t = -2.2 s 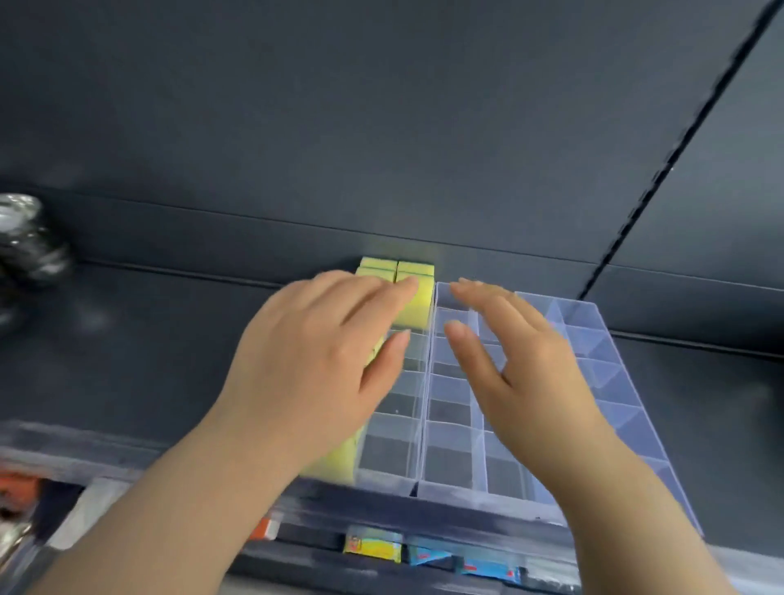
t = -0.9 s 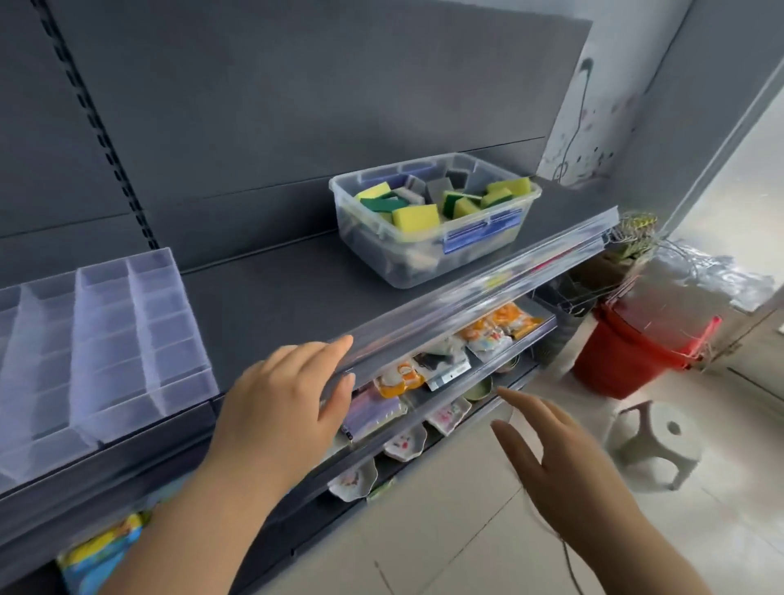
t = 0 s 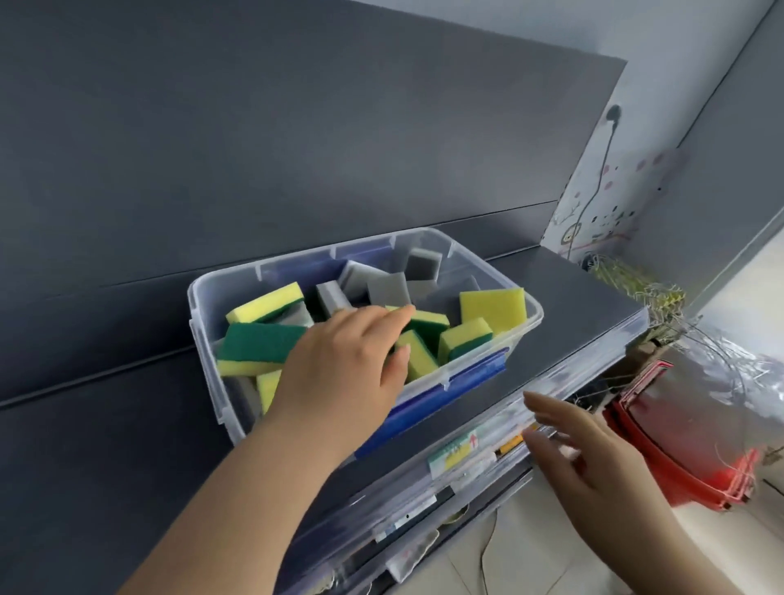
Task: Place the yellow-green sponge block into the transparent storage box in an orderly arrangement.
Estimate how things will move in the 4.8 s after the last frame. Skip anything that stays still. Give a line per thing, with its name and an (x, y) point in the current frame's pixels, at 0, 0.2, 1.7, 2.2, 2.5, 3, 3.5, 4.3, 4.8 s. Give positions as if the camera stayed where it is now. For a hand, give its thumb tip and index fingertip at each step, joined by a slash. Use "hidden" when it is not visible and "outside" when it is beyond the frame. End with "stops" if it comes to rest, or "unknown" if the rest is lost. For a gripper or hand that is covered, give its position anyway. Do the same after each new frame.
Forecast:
yellow-green sponge: (424, 326) (424, 326) (415, 285) (386, 299) (397, 274) (423, 267) (274, 339) hidden hidden
yellow-green sponge: (492, 308) (492, 308) (490, 275) (437, 262) (472, 257) (480, 258) (408, 288) outside hidden
left hand: (401, 346)/(404, 314) (399, 334)/(397, 308) (406, 308)/(416, 284) (409, 310)/(403, 260) (428, 285)/(411, 245) (448, 291)/(424, 251) (287, 351)/(267, 315) unknown
right hand: (528, 429)/(516, 392) (508, 335)/(488, 303) (482, 283)/(466, 235) (432, 272)/(440, 240) (463, 272)/(464, 224) (466, 275)/(479, 230) (398, 310)/(413, 254) outside unknown

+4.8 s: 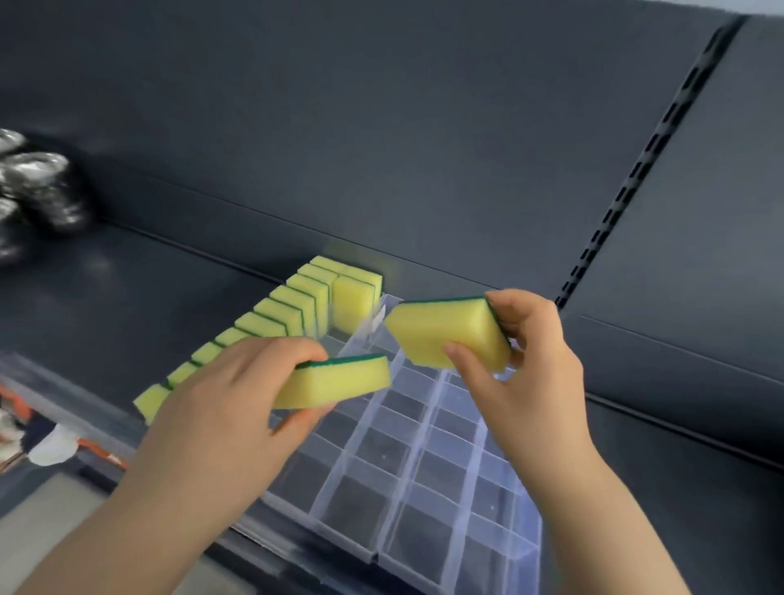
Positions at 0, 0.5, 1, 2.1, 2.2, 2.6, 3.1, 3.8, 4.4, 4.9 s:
yellow-green sponge: (333, 382) (174, 272) (159, 288) (200, 264) (223, 266) (271, 258) (293, 255) (322, 302) (320, 320) (325, 326)
yellow-green sponge: (448, 332) (305, 273) (316, 293) (329, 311) (327, 312) (328, 316) (336, 300) stops
left hand: (333, 411)/(323, 363) (171, 303)/(162, 253) (139, 306)/(160, 271) (185, 277)/(198, 244) (211, 276)/(225, 241) (267, 254)/(286, 215) (286, 258)/(300, 225) (317, 293)/(347, 270) (312, 301)/(320, 307) (316, 303)/(328, 306)
right hand: (444, 349)/(482, 311) (326, 282)/(333, 241) (334, 292)/(336, 263) (341, 332)/(339, 301) (345, 321)/(338, 294) (349, 306)/(348, 281) (356, 302)/(358, 285) (362, 315)/(349, 291) (330, 317)/(337, 290) (345, 313)/(333, 294)

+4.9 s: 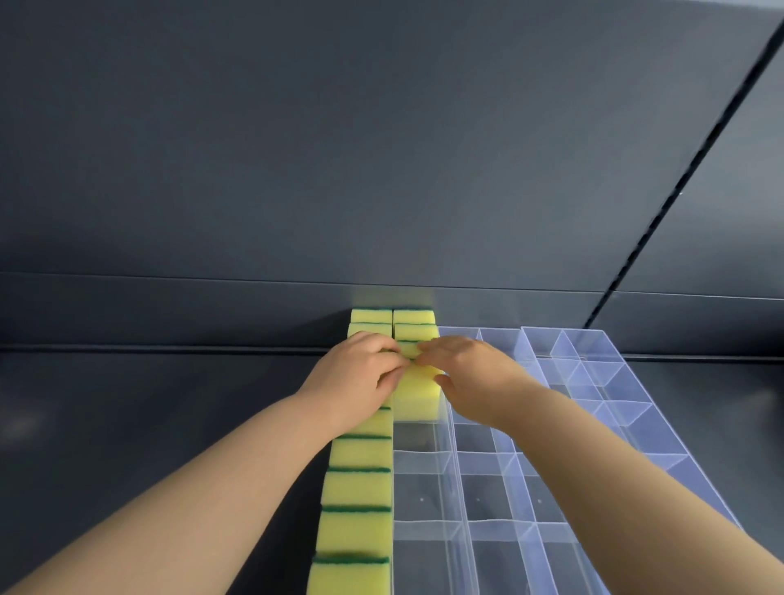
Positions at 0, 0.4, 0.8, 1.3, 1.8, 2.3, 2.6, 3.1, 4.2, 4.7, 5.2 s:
left hand: (400, 368)/(408, 366) (402, 352)/(410, 339) (636, 534)/(616, 472) outside outside outside outside outside outside outside outside
right hand: (436, 368)/(407, 351) (447, 354)/(441, 314) (678, 553)/(646, 474) outside outside outside outside outside outside outside outside

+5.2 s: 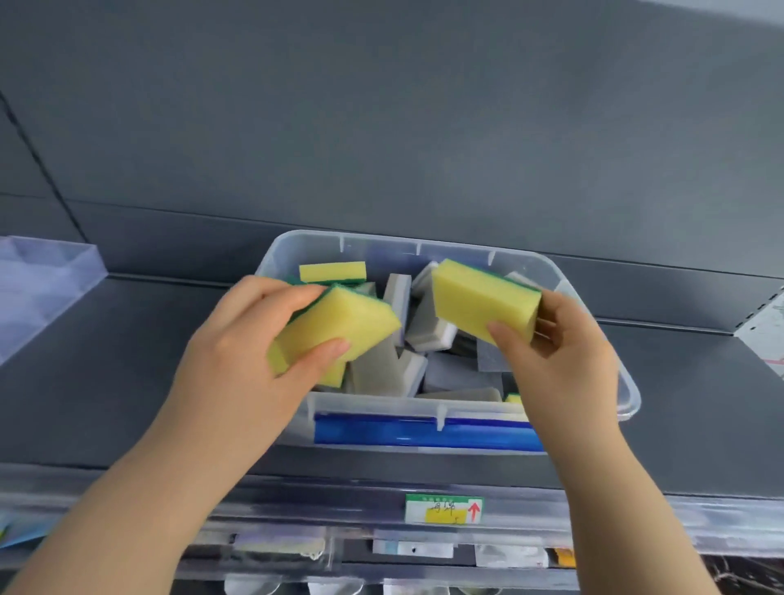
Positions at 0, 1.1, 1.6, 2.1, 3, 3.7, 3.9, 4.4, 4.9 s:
yellow-green sponge: (337, 328) outside outside outside outside outside outside outside outside
yellow-green sponge: (485, 302) outside outside outside outside outside stops
left hand: (346, 343)/(325, 294) outside outside outside outside outside outside outside outside
right hand: (490, 322)/(515, 291) outside outside outside outside outside outside outside outside

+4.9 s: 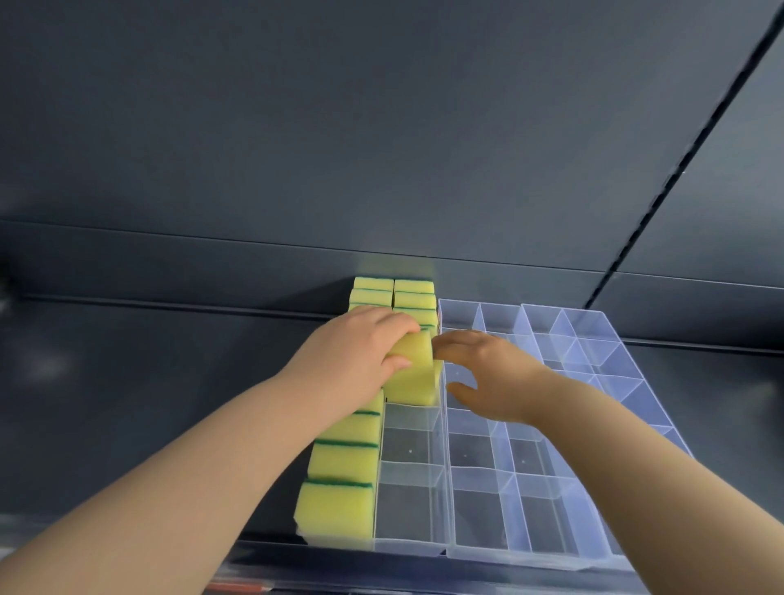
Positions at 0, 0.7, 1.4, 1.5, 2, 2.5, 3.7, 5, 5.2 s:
yellow-green sponge: (412, 367) (418, 379) (406, 390) stops
left hand: (414, 352)/(420, 318) (405, 367)/(432, 339) (389, 348)/(401, 333) (403, 359)/(412, 339) (765, 582)/(736, 522) outside outside outside outside
right hand: (443, 377)/(418, 344) (424, 391)/(417, 336) (428, 370)/(432, 324) (454, 380)/(456, 332) outside outside outside outside outside

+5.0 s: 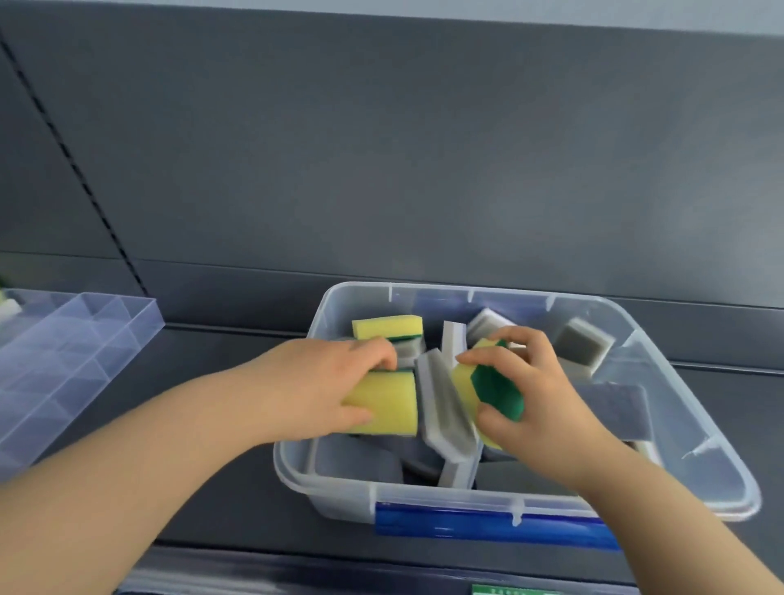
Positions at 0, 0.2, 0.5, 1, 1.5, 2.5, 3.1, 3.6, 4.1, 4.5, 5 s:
yellow-green sponge: (382, 402) (359, 388) (345, 393) (377, 387) (362, 387) outside outside outside outside outside outside
yellow-green sponge: (488, 390) (464, 390) (452, 371) (503, 439) (479, 380) outside outside outside outside outside outside
left hand: (382, 411)/(401, 366) (362, 393)/(388, 337) (360, 394)/(344, 364) (360, 424)/(382, 381) (340, 405)/(355, 374) outside outside outside outside outside outside
right hand: (471, 410)/(456, 366) (448, 389)/(445, 352) (421, 368)/(437, 356) (478, 416)/(485, 375) (474, 409)/(494, 364) outside outside outside outside outside outside

